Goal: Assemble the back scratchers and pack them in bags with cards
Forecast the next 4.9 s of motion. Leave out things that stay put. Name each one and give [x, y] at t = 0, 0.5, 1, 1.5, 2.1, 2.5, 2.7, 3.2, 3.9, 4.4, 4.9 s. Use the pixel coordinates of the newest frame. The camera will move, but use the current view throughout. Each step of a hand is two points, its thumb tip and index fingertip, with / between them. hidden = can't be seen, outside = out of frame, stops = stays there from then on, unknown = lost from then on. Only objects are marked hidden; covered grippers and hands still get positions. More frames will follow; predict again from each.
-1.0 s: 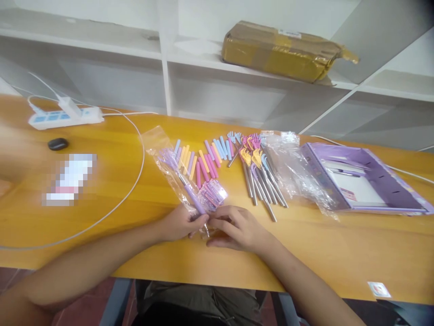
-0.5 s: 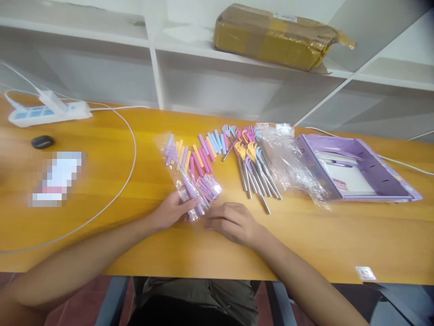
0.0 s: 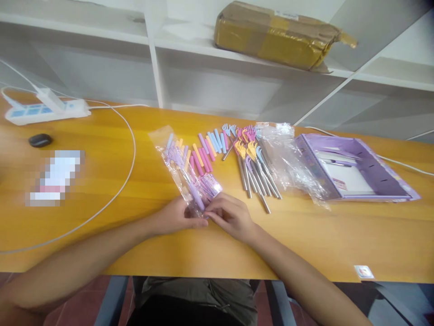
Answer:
purple back scratcher in clear bag: [185, 177] [189, 180] [194, 187] [199, 195] [209, 216] [204, 226] [204, 231] [200, 250] [197, 257] [195, 255] [194, 253]
purple printed card: hidden hidden hidden hidden hidden hidden hidden hidden [215, 193] [208, 188] [200, 185]
left hand: [209, 221]/[209, 211] [205, 214]/[206, 220] [209, 225]/[209, 236] [209, 226]/[214, 239] unknown
right hand: [207, 214]/[208, 213] [206, 214]/[219, 219] [210, 228]/[205, 234] [215, 227]/[213, 239] [206, 228]/[207, 223] [201, 248]/[208, 240] [206, 221]/[213, 224] [213, 190]/[219, 186] [223, 198]/[224, 200] [219, 191]/[223, 191] [207, 189]/[212, 188]

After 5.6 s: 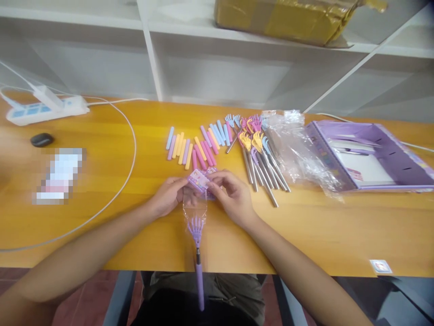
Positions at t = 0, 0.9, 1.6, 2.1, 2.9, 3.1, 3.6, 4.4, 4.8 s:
purple back scratcher in clear bag: [198, 250] [199, 252] [193, 253] [193, 251] [197, 244] [197, 245] [201, 244] [207, 232] outside
purple printed card: [199, 180] [198, 188] [193, 194] [194, 196] [198, 187] [197, 187] [201, 184] [200, 176] hidden
left hand: [194, 178]/[197, 190] [195, 176]/[201, 189] [195, 176]/[206, 178] [193, 173]/[207, 174] [207, 194]/[206, 187] [205, 189]/[202, 190] [202, 189]/[201, 190] [193, 176]/[196, 177] [192, 178]/[200, 183]
right hand: [209, 183]/[208, 178] [210, 187]/[200, 181] [206, 191]/[196, 190] [208, 191]/[193, 189] [208, 190]/[201, 189] [205, 189]/[202, 189] [211, 187]/[216, 183] [197, 225]/[207, 227] outside/[425, 96]

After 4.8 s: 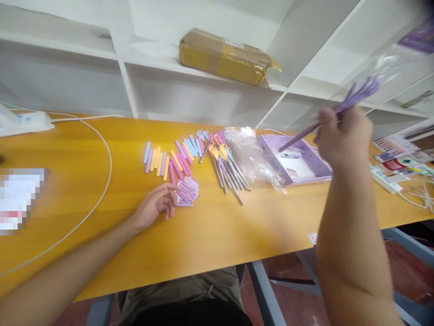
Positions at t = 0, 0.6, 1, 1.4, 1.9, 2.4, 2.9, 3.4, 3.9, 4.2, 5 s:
purple back scratcher in clear bag: [339, 109] [279, 161] [277, 161] stops
light blue handle grip: [147, 152] [147, 152] [147, 152] [147, 152] [147, 152] [138, 164] [137, 158] [167, 192] [168, 193] [164, 188] [168, 193]
telescopic metal rod with blue claw: [239, 170] [239, 170] [239, 170] [239, 170] [238, 169] [242, 169] [254, 167] [223, 180] [212, 180] [209, 180] [202, 185]
left hand: [170, 188]/[178, 192] [173, 192]/[179, 200] [176, 196]/[178, 201] [156, 181]/[161, 184] [143, 165]/[147, 159] [137, 172]/[134, 167] [130, 164]/[134, 164] [170, 195]/[168, 197] [170, 194]/[166, 199] [167, 189]/[164, 194] [173, 195]/[169, 198]
right hand: [307, 118]/[304, 125] [280, 150]/[284, 152] [275, 146]/[269, 145] [237, 167]/[240, 170] [238, 171]/[239, 171] [240, 172]/[240, 157] [254, 153]/[247, 164] [229, 169]/[228, 175] [221, 174]/[214, 178] [219, 176]/[209, 180] [218, 178]/[207, 181]

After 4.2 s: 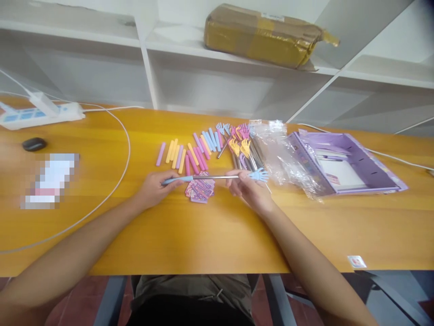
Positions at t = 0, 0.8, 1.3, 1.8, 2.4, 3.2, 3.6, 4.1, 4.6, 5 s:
light blue handle grip: [178, 180] [183, 185] [180, 177] [181, 179] [183, 181] [184, 182] [185, 185] [160, 168] [137, 152] [152, 159]
telescopic metal rod with blue claw: [229, 177] [220, 182] [220, 179] [219, 181] [219, 183] [219, 187] [214, 191] [207, 192] [234, 155] [251, 161]
left hand: [182, 181]/[178, 186] [187, 189]/[183, 191] [183, 179]/[178, 174] [182, 180]/[181, 176] [182, 181]/[184, 175] [182, 182]/[183, 176] [186, 187]/[183, 180] [178, 195]/[188, 191] [148, 153]/[152, 154] [153, 160]/[149, 164]
right hand: [240, 173]/[227, 176] [238, 175]/[225, 177] [230, 178]/[228, 176] [223, 188]/[223, 170] [221, 187]/[217, 173] [217, 194]/[217, 173] [221, 193]/[217, 191] [217, 189]/[212, 189] [303, 160]/[297, 152] [329, 167]/[330, 154]

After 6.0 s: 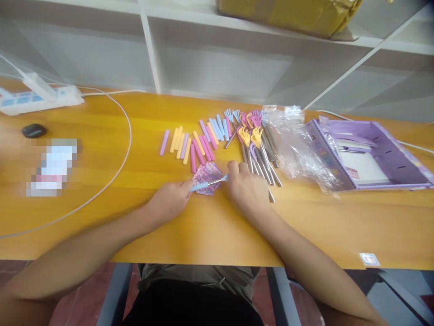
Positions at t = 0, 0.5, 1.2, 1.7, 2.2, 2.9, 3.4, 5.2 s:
light blue handle grip: [198, 187] [186, 178] [177, 170] [158, 149] [139, 141] [162, 155] [195, 184] [168, 161]
telescopic metal rod with blue claw: [219, 181] [214, 177] [210, 173] [230, 147] [261, 145] [252, 150] [223, 175] [222, 159]
left hand: [184, 188]/[185, 190] [172, 179]/[172, 184] [166, 171]/[165, 177] [144, 151]/[148, 156] [122, 141]/[126, 146] [149, 158]/[152, 164] [183, 188]/[187, 192] [156, 161]/[157, 169]
right hand: [235, 172]/[234, 169] [227, 175]/[224, 166] [221, 176]/[222, 167] [284, 149]/[282, 139] [357, 155]/[356, 136] [319, 145]/[320, 146] [229, 168]/[237, 173] [258, 161]/[254, 156]

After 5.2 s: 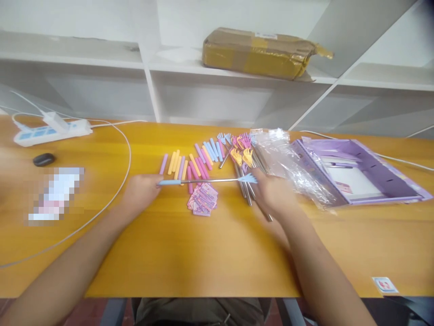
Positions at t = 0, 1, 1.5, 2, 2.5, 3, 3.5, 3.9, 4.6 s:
light blue handle grip: [168, 183] [151, 168] [155, 170] [150, 171] [183, 188] [188, 186] stops
telescopic metal rod with blue claw: [219, 180] [262, 171] [268, 170] [256, 168] [212, 186] [215, 176] [209, 166] [212, 170] [209, 165]
empty clear plastic bag: hidden hidden hidden hidden hidden hidden [290, 165] [288, 166] [298, 156]
left hand: [157, 183]/[158, 191] [138, 169]/[140, 175] [144, 172]/[142, 178] [147, 173]/[145, 179] [181, 191]/[173, 196] [182, 188]/[179, 195] [182, 191]/[183, 193] stops
right hand: [253, 182]/[249, 177] [346, 183]/[334, 170] [351, 181]/[355, 174] [326, 171]/[324, 172] [223, 189]/[228, 190] [265, 170]/[262, 172] [272, 168]/[283, 164] [281, 168]/[291, 166] [304, 162]/[305, 162]

